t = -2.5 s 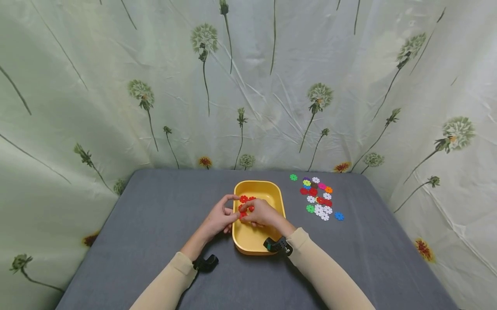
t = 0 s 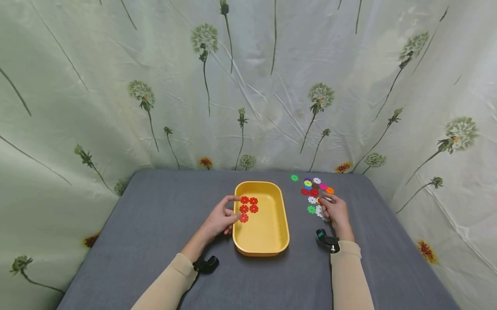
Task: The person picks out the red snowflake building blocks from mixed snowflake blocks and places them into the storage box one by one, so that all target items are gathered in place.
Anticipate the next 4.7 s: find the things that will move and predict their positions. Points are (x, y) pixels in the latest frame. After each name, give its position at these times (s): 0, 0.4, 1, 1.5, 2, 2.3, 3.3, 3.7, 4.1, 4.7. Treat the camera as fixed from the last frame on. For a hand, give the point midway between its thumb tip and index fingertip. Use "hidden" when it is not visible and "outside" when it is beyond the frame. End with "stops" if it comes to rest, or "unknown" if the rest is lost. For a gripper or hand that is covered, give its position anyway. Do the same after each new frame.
red snowflake block: (321, 201) (321, 201) (321, 201) (321, 199) (314, 189) (304, 186) (246, 204) (251, 214) (252, 218) (253, 218)
right hand: (320, 197) (321, 200) (322, 200) (323, 197) (316, 188) (305, 184) (248, 204) (248, 213) stops

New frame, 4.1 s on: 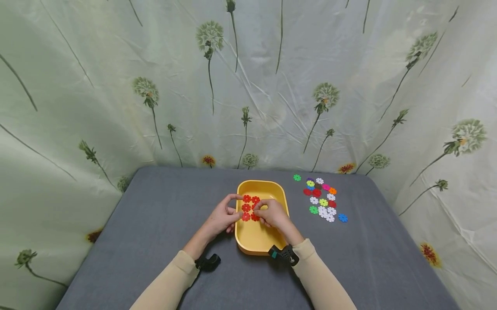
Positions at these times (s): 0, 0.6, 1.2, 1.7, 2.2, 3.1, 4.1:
right hand: (252, 214) (252, 213) (250, 206) (277, 189) (316, 182) (316, 193) (315, 185)

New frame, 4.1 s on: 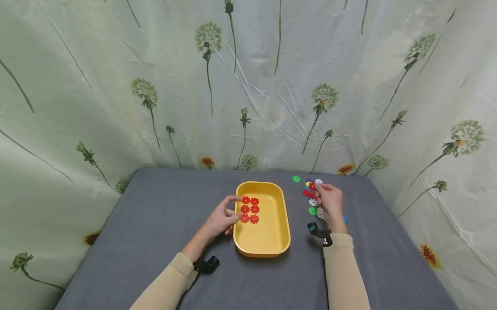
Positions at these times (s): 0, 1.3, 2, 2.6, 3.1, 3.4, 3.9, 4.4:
red snowflake block: (312, 187) (249, 205) (244, 225) (248, 228) stops
right hand: (314, 186) (249, 207) (242, 224) (244, 225) (243, 225) (244, 225) (242, 217) (243, 214)

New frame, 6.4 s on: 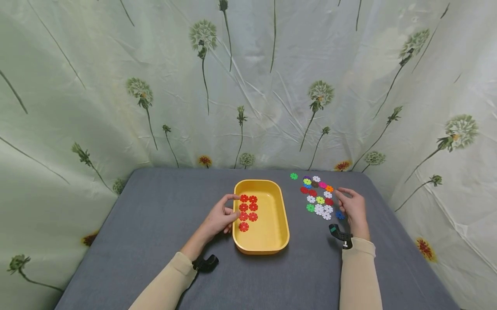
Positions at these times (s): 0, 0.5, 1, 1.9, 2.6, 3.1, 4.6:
red snowflake block: (328, 201) (328, 201) (329, 202) (314, 187) (282, 191) (265, 202) (254, 222)
right hand: (336, 190) (332, 201) (330, 202) (316, 185) (282, 190) (263, 201) (251, 220)

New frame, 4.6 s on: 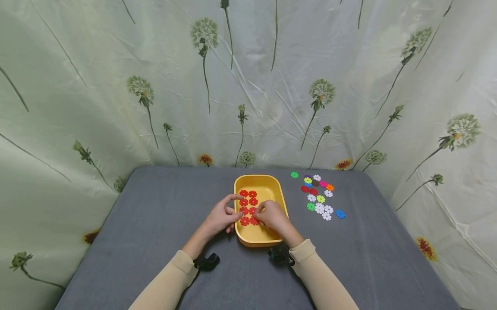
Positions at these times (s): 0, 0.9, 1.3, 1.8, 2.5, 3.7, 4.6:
red snowflake block: (304, 189) (304, 189) (304, 189) (304, 189) (304, 189) (304, 189) (287, 178)
right hand: (252, 219) (249, 212) (259, 199) (289, 185) (305, 189) (303, 194) (287, 181)

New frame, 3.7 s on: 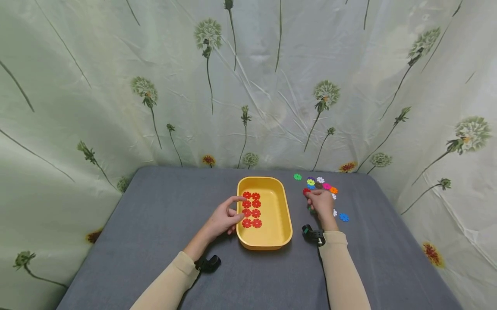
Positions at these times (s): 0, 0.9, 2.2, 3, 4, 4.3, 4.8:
red snowflake block: (307, 191) (290, 181) (250, 218) (246, 233) stops
right hand: (306, 196) (290, 183) (249, 218) (246, 236) (248, 230) (252, 221) (269, 196)

